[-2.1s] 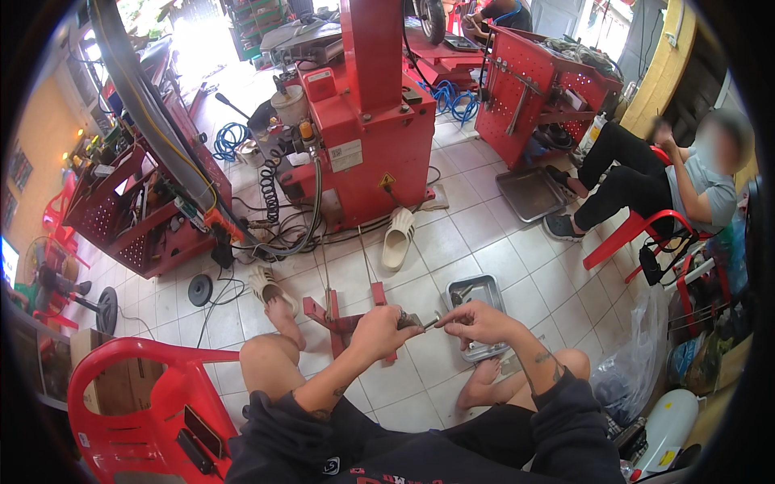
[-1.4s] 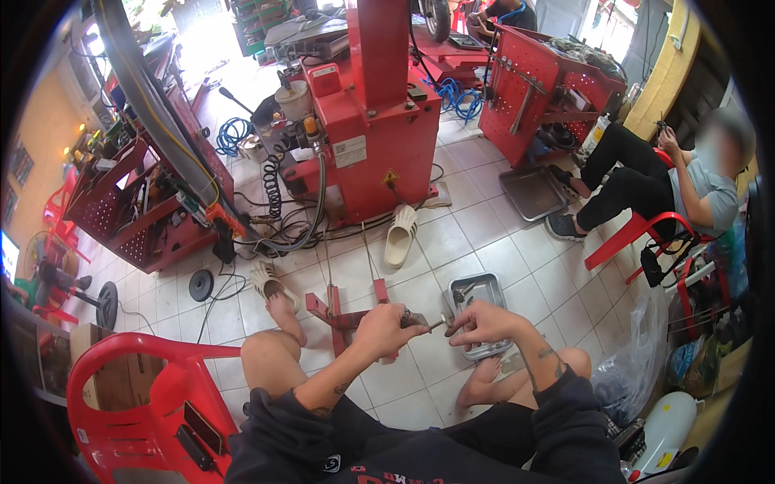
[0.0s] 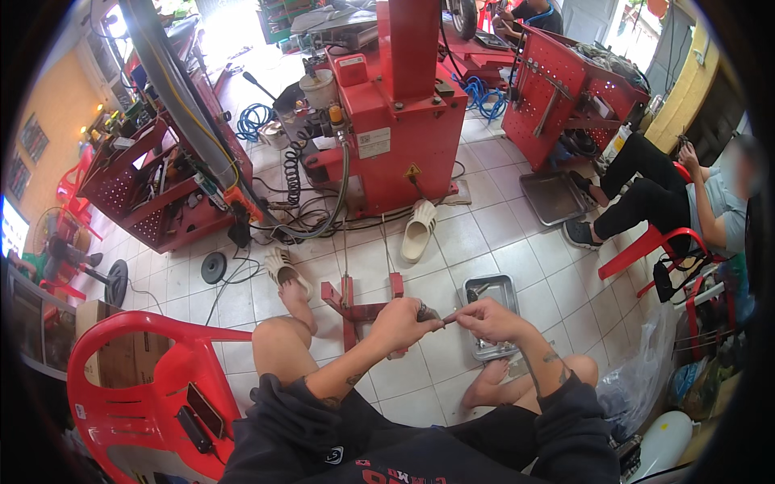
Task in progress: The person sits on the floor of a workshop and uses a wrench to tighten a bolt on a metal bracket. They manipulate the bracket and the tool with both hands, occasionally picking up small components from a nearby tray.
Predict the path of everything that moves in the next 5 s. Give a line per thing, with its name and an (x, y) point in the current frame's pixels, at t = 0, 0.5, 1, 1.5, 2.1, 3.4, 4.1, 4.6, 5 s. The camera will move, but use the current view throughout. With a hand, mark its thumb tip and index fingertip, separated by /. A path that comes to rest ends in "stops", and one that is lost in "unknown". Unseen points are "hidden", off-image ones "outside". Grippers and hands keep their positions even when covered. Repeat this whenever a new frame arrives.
rusty metal bracket with bolt: (426, 316) (431, 319) (429, 316) (440, 324) (428, 314) (435, 318) (431, 313) stops
small T-shaped metal wrench: (454, 318) (464, 323) (461, 321) (473, 324) (461, 316) stops
left hand: (437, 325)/(430, 322) (443, 332)/(434, 329) (441, 327)/(429, 325) (452, 336)/(428, 331) (437, 321)/(430, 315) (445, 327)/(428, 323) stops
right hand: (456, 320)/(447, 324) (459, 337)/(461, 332) (458, 316)/(464, 341) (468, 300)/(459, 322) (468, 317)/(464, 320) (469, 324)/(461, 315) (469, 328)/(457, 322) (464, 325)/(452, 316) (459, 331)/(450, 311)

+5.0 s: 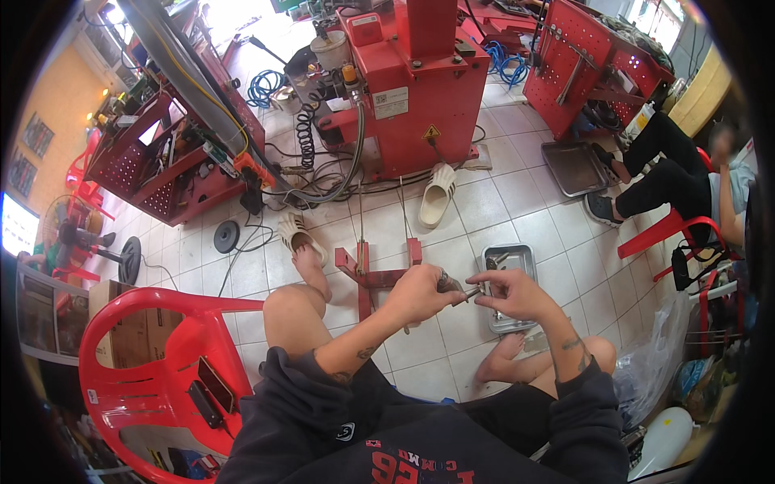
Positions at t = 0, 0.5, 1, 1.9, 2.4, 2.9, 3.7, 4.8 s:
rusty metal bracket with bolt: (448, 286) (455, 291) (454, 294) (450, 299) stops
small T-shaped metal wrench: (481, 289) (487, 295) (485, 288) (486, 266) stops
right hand: (480, 305)/(471, 282) (479, 290)/(483, 291) (483, 297)/(481, 284) (483, 283)/(473, 276) (477, 282)/(469, 277) (469, 285)/(467, 279) (471, 289)/(463, 274) (479, 281)/(470, 275)

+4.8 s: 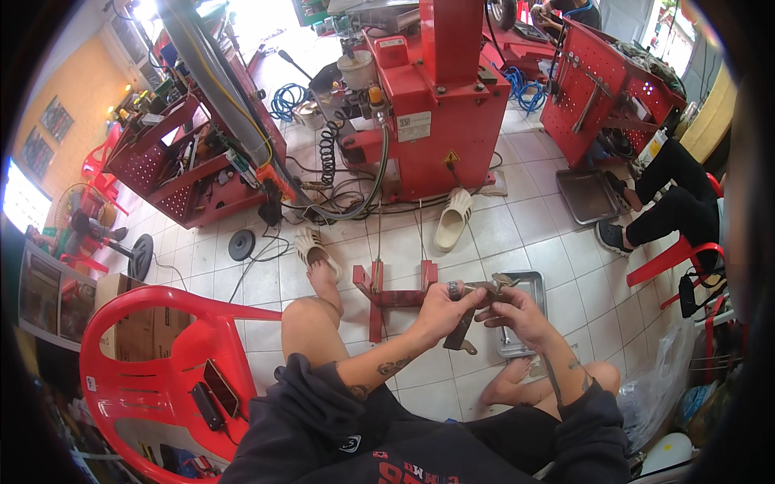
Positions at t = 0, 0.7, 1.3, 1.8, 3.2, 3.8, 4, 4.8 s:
left hand: (484, 290)/(481, 298) (485, 293)/(484, 303) (482, 289)/(475, 304) (480, 289)/(478, 297) (476, 285)/(476, 295) (477, 285)/(479, 295) (475, 285)/(476, 293) (472, 278)/(475, 290)

